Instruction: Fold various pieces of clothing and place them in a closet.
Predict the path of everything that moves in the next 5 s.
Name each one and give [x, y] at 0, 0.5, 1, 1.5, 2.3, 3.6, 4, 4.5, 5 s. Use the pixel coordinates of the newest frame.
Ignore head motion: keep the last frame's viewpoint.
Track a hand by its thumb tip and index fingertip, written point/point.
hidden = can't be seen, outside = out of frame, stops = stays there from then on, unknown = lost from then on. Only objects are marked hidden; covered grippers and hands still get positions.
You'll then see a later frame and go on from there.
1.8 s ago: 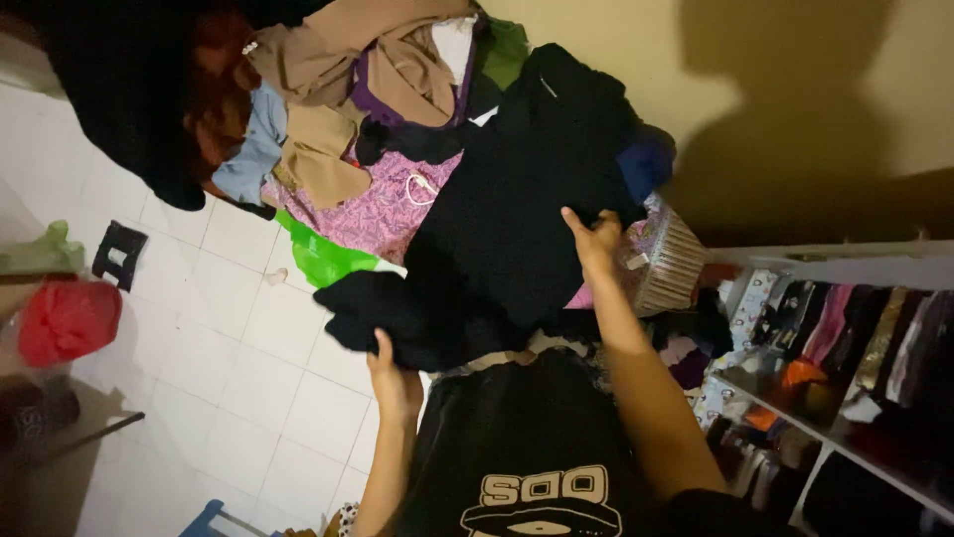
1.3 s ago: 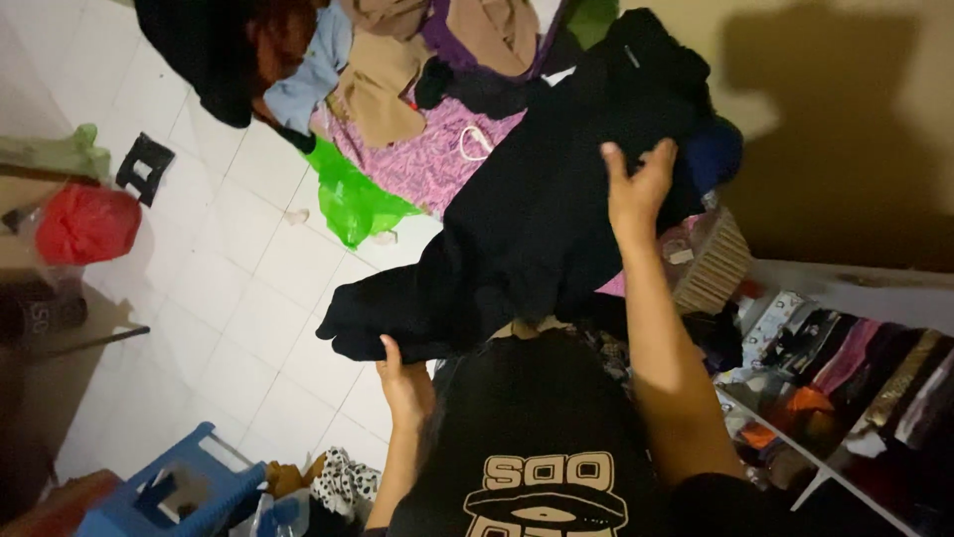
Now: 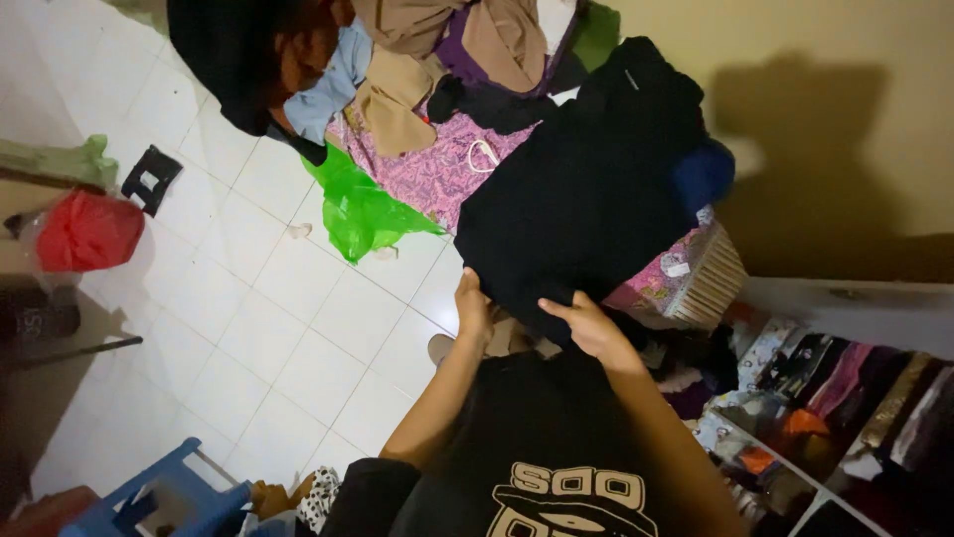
black garment: [566, 216] [568, 215] [576, 209] [558, 238] [552, 257] [731, 453] outside outside hidden
left hand: [468, 266]/[488, 269] [525, 289]/[507, 270] [477, 263]/[497, 243] [480, 289]/[488, 265] [529, 278]/[519, 275] [717, 368]/[775, 326] [750, 531]/[767, 526] outside unknown
right hand: [543, 301]/[545, 299] [523, 332]/[542, 263] [562, 321]/[558, 275] [608, 322]/[612, 309] [616, 248]/[644, 230] [714, 474]/[733, 457] outside outside unknown

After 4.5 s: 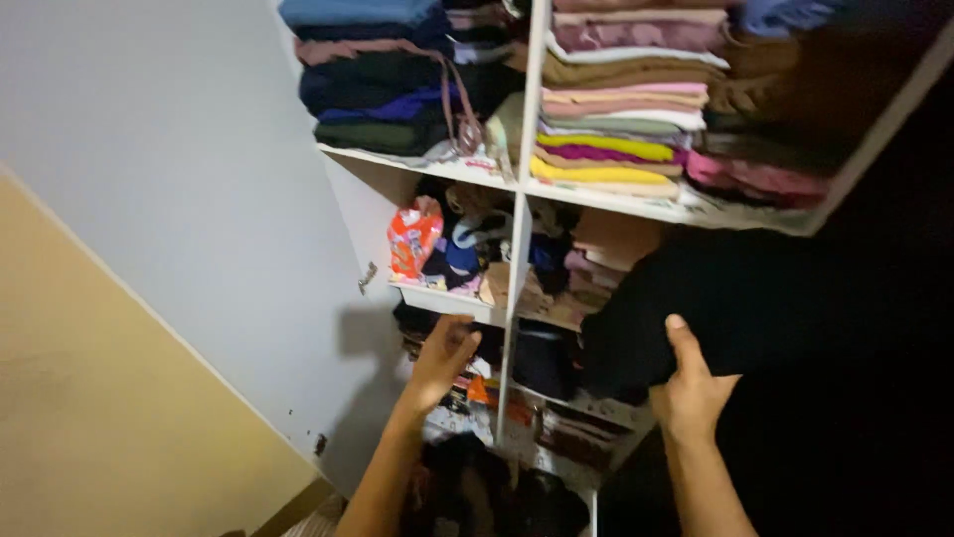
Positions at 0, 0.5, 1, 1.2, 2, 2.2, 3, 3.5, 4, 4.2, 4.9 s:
black garment: [723, 306] outside outside outside outside outside outside outside outside outside hidden
left hand: [475, 339]/[470, 323] [439, 44]/outside outside outside outside outside outside outside outside [343, 157]/[307, 124] [276, 517]/[228, 509]
right hand: [665, 316]/[698, 293] outside outside outside outside outside outside outside outside [395, 153]/[416, 119] [306, 268]/[320, 226]

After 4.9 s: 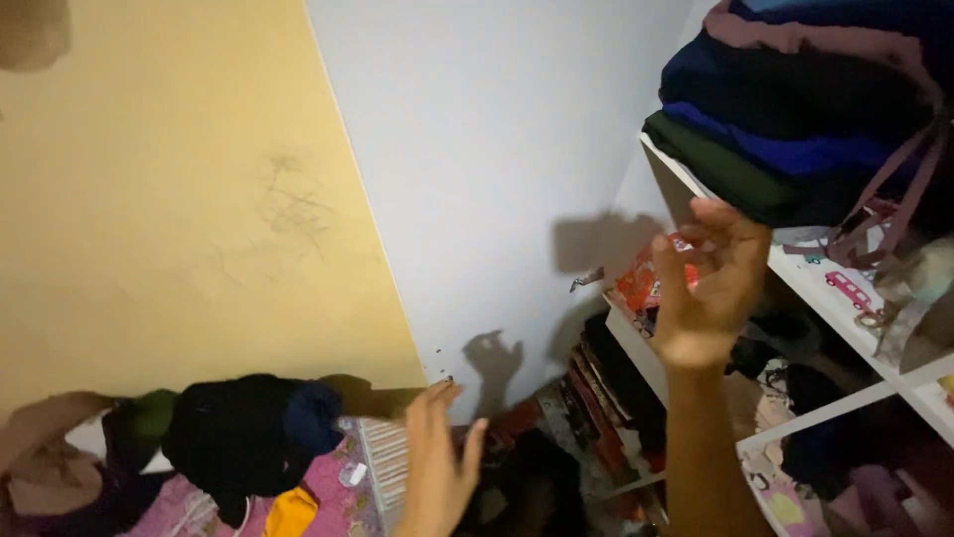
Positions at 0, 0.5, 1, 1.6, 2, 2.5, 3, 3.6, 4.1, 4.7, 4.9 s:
stack of folded blue, pink and dark clothes: [797, 97] [797, 97] [782, 48] [803, 47] [800, 60] [809, 53] [798, 36] [799, 57] hidden hidden hidden
left hand: [475, 422]/[449, 388] [666, 296]/[682, 241] [865, 190]/[867, 73] [807, 159]/[739, 82] [861, 212]/[754, 113] [823, 204]/[748, 103] [840, 156]/[805, 66] [594, 322]/[554, 278] [446, 477]/[389, 454] outside outside
right hand: [657, 240]/[706, 206] [887, 132]/outside [881, 22]/outside [807, 6]/outside [792, 102]/outside outside [815, 9]/[818, 0] [673, 304]/[694, 281] [520, 365]/[534, 340] outside outside

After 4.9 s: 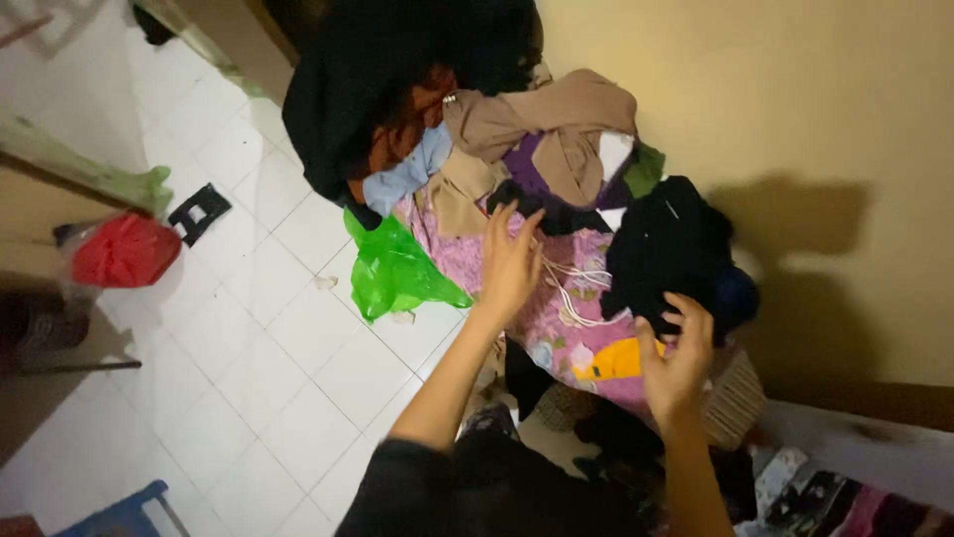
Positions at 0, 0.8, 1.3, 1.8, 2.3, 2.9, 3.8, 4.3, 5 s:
light brown cloth with small brooch: [555, 122] [534, 210] [628, 266] [633, 246] [564, 260] [637, 314] [567, 271] [544, 257] [512, 267]
left hand: [536, 248]/[537, 210] [646, 351]/[687, 316] [450, 191]/[464, 174] [535, 151]/[534, 122] [578, 164]/[564, 137] [580, 259]/[564, 184] [446, 150]/[415, 143] [329, 119]/[314, 75] [332, 107]/[340, 90]
right hand: [640, 322]/[669, 295] [601, 270]/[683, 226] [850, 247]/[834, 253] [842, 232]/[843, 223] [603, 276]/[615, 264] [727, 245]/[733, 245] [748, 292]/[739, 266] [829, 296]/[826, 296] [880, 319]/[867, 311]

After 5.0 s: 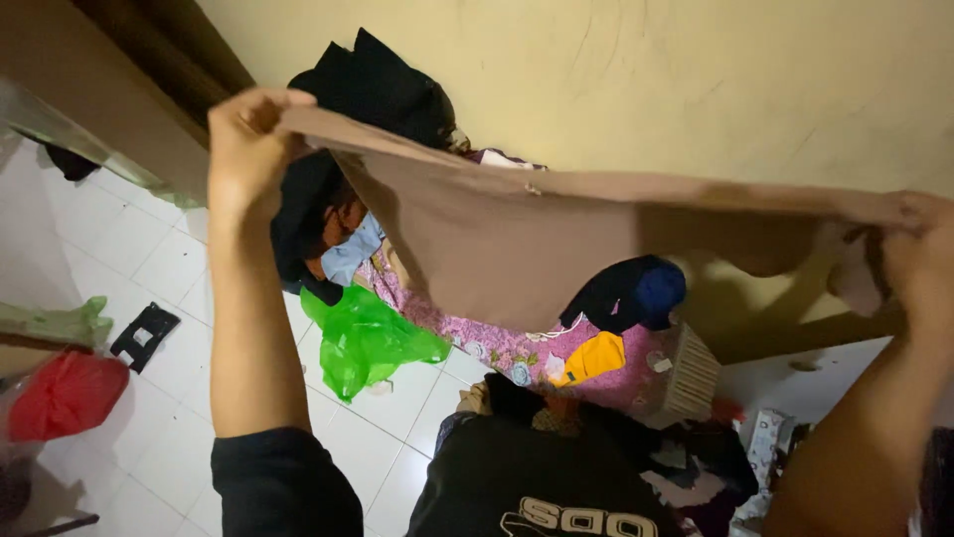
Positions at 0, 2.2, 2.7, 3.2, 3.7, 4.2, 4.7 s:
light brown cloth with small brooch: [529, 239] [506, 209] [501, 200] [512, 209] [563, 206] [588, 231] [612, 224]
left hand: [300, 116]/[305, 97] [235, 131]/[223, 125] [223, 125]/[215, 126] [246, 129]/[235, 127] [542, 157]/[584, 139] [576, 186]/[631, 169] [593, 194]/[659, 143]

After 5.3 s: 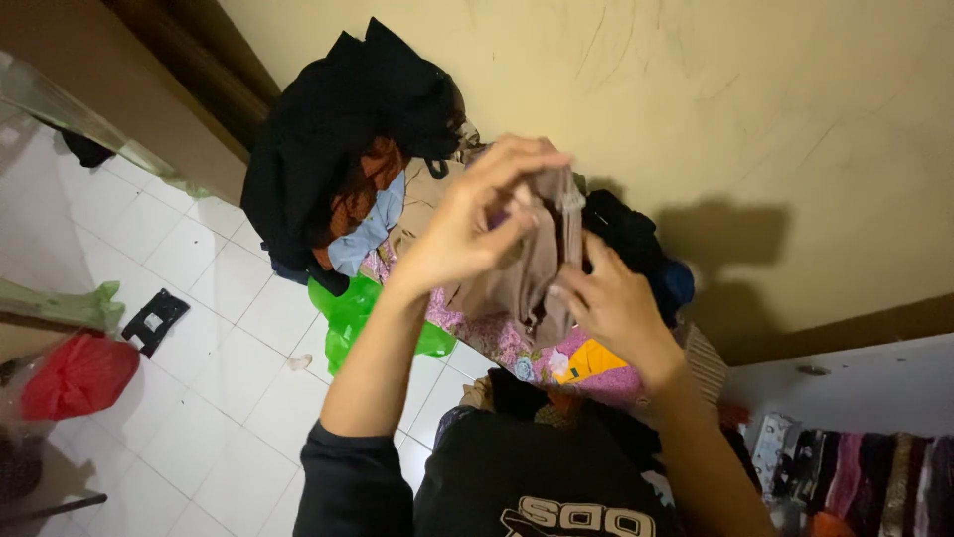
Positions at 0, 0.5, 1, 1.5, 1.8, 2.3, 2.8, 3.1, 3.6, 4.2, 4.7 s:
light brown cloth with small brooch: [529, 261] [566, 222] [682, 224] [592, 218] [536, 315] [535, 328] [526, 323] [526, 332] [531, 329] [528, 327] [517, 328]
left hand: [524, 213]/[562, 161] [383, 129]/[419, 91] [554, 109]/[566, 93] unknown
right hand: [564, 286]/[566, 273] [744, 263]/[757, 246] [865, 275]/[886, 270] [675, 342]/[682, 327] [466, 379]/[456, 369] [420, 405]/[404, 394] [445, 399]/[451, 370] [552, 403]/[550, 390] [561, 314]/[568, 312] [539, 350]/[559, 335] [594, 329]/[605, 331]

